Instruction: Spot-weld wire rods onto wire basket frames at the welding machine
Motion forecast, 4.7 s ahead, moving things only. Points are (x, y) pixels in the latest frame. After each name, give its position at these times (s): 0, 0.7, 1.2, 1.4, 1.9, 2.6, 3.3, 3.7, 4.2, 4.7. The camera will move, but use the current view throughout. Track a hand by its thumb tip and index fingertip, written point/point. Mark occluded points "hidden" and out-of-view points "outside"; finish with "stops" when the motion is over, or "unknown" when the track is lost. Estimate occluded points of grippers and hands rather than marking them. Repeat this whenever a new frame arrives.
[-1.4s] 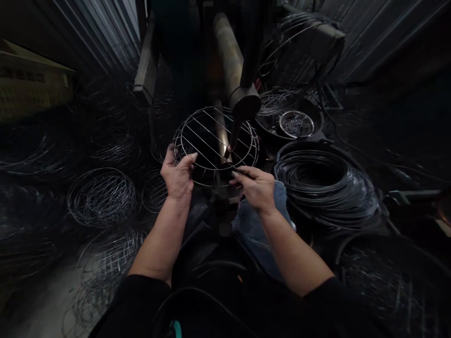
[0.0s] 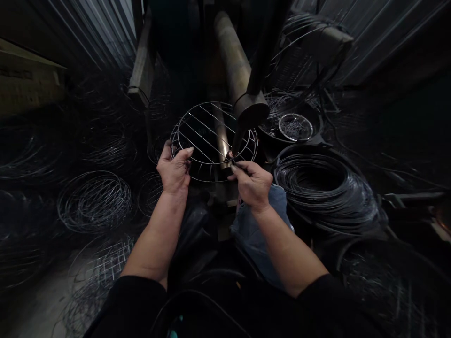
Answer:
round wire basket frame: (214, 142) (215, 141) (216, 143) (216, 145) (219, 144) (218, 146) (218, 146) (213, 148) stops
left hand: (192, 149)/(174, 138) (193, 146)/(177, 137) (194, 147)/(179, 140) (194, 147)/(180, 141) (187, 133)/(178, 132) (191, 140)/(173, 132) (191, 139)/(178, 131) (189, 146)/(178, 142) (187, 155)/(171, 149) (191, 155)/(174, 144)
right hand: (234, 166)/(232, 165) (234, 167)/(233, 164) (233, 168)/(233, 167) (234, 167)/(233, 164) (287, 236)/(278, 229) (232, 170)/(232, 177) (237, 175)/(238, 178) (277, 222)/(280, 216) (232, 173)/(230, 170) (231, 170)/(229, 167)

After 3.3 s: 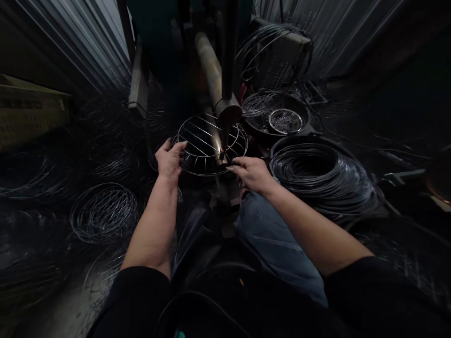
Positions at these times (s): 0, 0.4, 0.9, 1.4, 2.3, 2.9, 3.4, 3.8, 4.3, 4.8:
left hand: (186, 141)/(174, 136) (185, 148)/(175, 145) (183, 155)/(169, 152) (187, 154)/(171, 147) (189, 149)/(174, 145) (189, 147)/(176, 144) stops
right hand: (230, 168)/(231, 171) (272, 207)/(275, 202) (224, 165)/(222, 164) (223, 164)/(222, 162) (225, 158)/(224, 157) (225, 156)/(223, 156) (225, 161)/(223, 161) (225, 162)/(223, 162) (240, 159)/(242, 150) (239, 157)/(237, 154)

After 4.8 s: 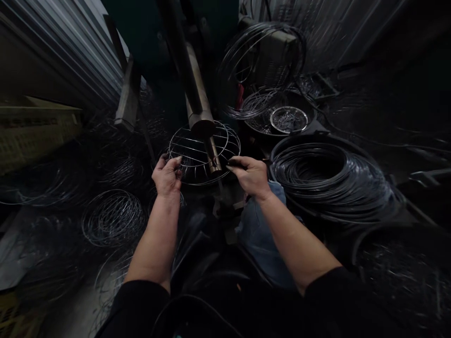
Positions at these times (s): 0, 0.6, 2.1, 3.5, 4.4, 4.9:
round wire basket frame: (204, 152) (199, 155) (199, 162) (218, 203) (204, 205) (206, 212)
left hand: (181, 158)/(169, 157) (173, 160)/(163, 157) (173, 170)/(163, 170) (187, 223)/(172, 212) (182, 216)/(170, 197) (175, 219)/(166, 201)
right hand: (229, 165)/(227, 162) (218, 168)/(216, 167) (252, 216)/(251, 211) (256, 227)/(256, 218) (275, 229)/(281, 220) (268, 223)/(272, 215)

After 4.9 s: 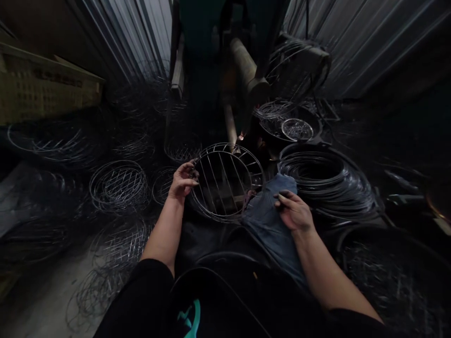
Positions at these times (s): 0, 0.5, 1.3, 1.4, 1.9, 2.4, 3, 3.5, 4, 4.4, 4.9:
round wire basket frame: (226, 181) (227, 182) (230, 183) (228, 185) (242, 201) (242, 192) (236, 155) (239, 152) (242, 154) (245, 156) (241, 154)
right hand: (279, 197)/(282, 194) (256, 211)/(256, 201) (238, 202)/(240, 200) (237, 201)/(240, 200) (258, 199)/(262, 199) (252, 187)/(253, 187) (260, 163)/(259, 161) (261, 156)/(261, 155) (262, 155)/(263, 154) (260, 152)/(261, 152) (257, 148)/(257, 148)

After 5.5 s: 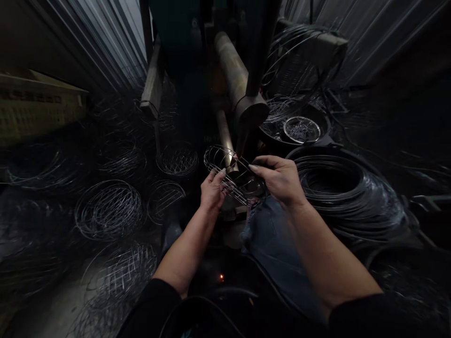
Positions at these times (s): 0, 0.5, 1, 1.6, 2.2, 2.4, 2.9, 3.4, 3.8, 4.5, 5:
left hand: (227, 169)/(222, 169) (235, 190)/(229, 177) (234, 185)/(230, 173) (237, 187)/(228, 172) (235, 183)/(224, 167) (235, 184)/(224, 168) (234, 183)/(220, 166) (228, 178)/(214, 165) (232, 177)/(221, 166) (229, 176)/(221, 169) (228, 176)/(220, 169)
right hand: (250, 166)/(251, 165) (272, 188)/(271, 183) (261, 181)/(264, 178) (264, 185)/(264, 182) (258, 170)/(259, 168) (261, 178)/(262, 174) (260, 172)/(261, 168) (254, 171)/(256, 168) (262, 172)/(263, 168) (257, 167)/(261, 165) (266, 178)/(268, 174)

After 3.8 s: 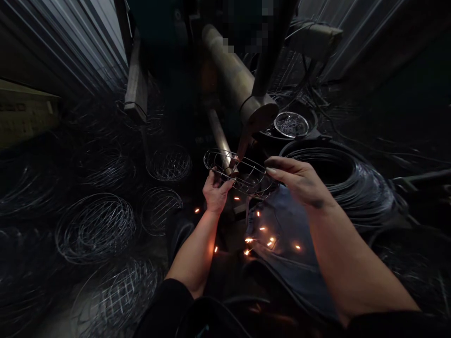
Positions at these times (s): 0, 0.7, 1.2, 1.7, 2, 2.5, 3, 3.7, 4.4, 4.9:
left hand: (233, 179)/(219, 168) (230, 179)/(220, 172) (229, 179)/(218, 172) (228, 181)/(221, 175) (226, 178)/(220, 174) (225, 179)/(222, 176) (224, 178)/(223, 179) (224, 175)/(226, 182) (241, 197)/(236, 184) (241, 196)/(235, 184)
right hand: (267, 172)/(266, 168) (262, 168)/(264, 165) (272, 179)/(271, 173) (264, 176)/(264, 174) (251, 166)/(252, 163) (263, 177)/(262, 174) (265, 180)/(263, 175) (245, 166)/(247, 162) (270, 194)/(270, 189) (272, 190)/(273, 185)

